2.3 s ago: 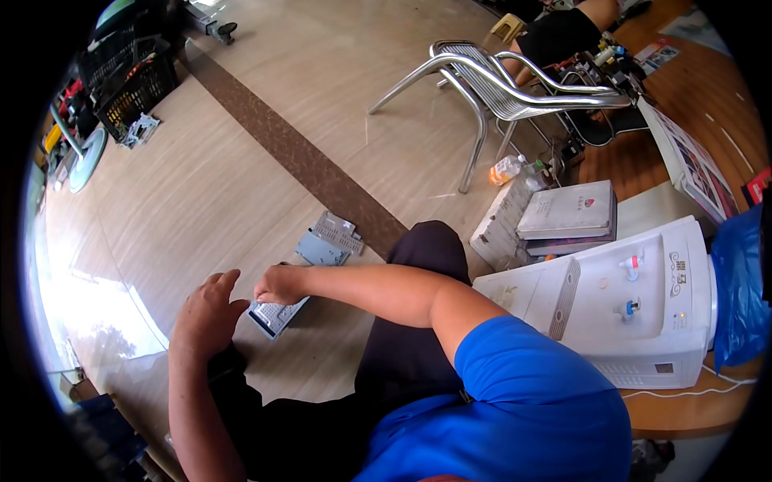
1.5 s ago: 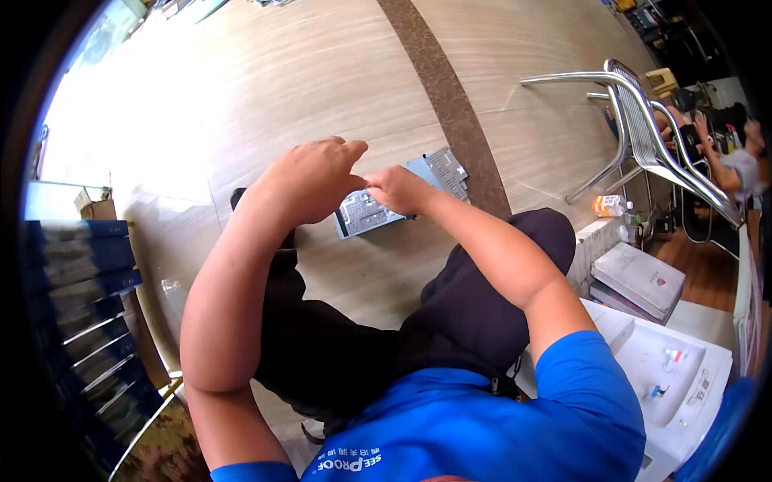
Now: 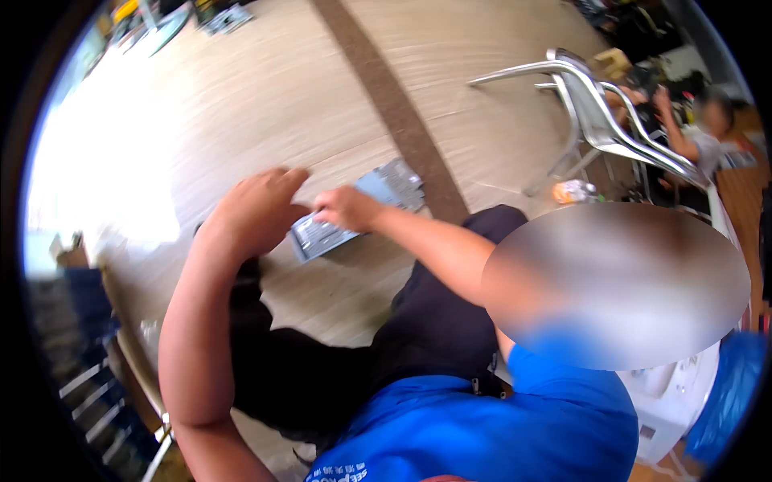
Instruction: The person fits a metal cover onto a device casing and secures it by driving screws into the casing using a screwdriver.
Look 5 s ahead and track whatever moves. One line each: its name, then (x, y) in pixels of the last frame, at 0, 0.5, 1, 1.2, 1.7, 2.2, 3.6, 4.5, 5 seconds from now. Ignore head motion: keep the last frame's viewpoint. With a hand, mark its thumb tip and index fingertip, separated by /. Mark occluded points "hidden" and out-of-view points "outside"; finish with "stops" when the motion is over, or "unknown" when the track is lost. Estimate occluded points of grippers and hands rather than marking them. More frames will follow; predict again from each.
left hand: (300, 210)/(301, 176) (310, 214)/(311, 178) (321, 219)/(321, 183) (323, 219)/(324, 185) (324, 218)/(323, 185) (318, 222)/(309, 209) (317, 220)/(311, 208) (323, 223)/(311, 208) (322, 226)/(318, 197)

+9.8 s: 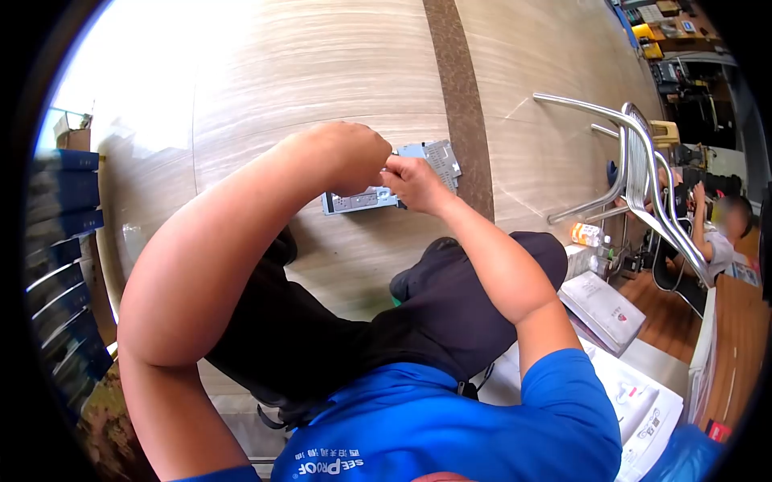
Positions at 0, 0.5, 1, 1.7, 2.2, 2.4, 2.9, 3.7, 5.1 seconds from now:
right hand: (379, 176)/(374, 174) (379, 180)/(374, 174) (381, 172)/(381, 172) (379, 179)/(383, 179) (375, 182)/(378, 182) (377, 188)/(382, 182) (373, 192)/(380, 183) (378, 180)/(376, 179) (378, 179)/(374, 171)

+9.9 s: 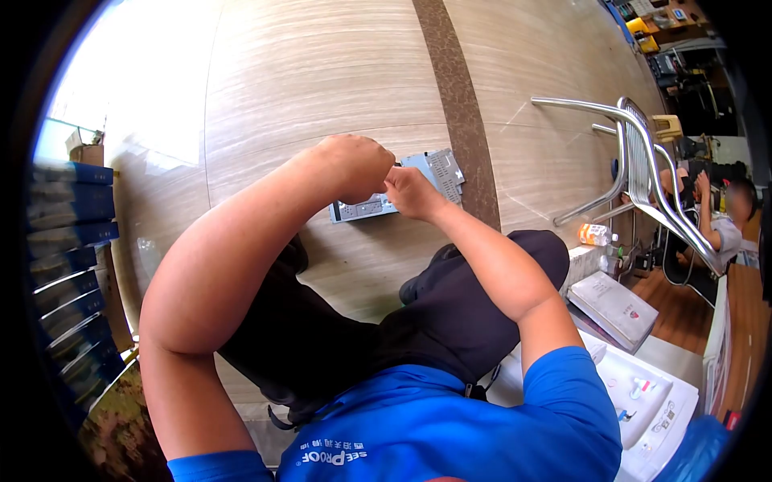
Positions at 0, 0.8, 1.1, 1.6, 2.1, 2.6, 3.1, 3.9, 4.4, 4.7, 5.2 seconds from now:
small screwdriver: (391, 171) hidden hidden hidden (390, 178) stops

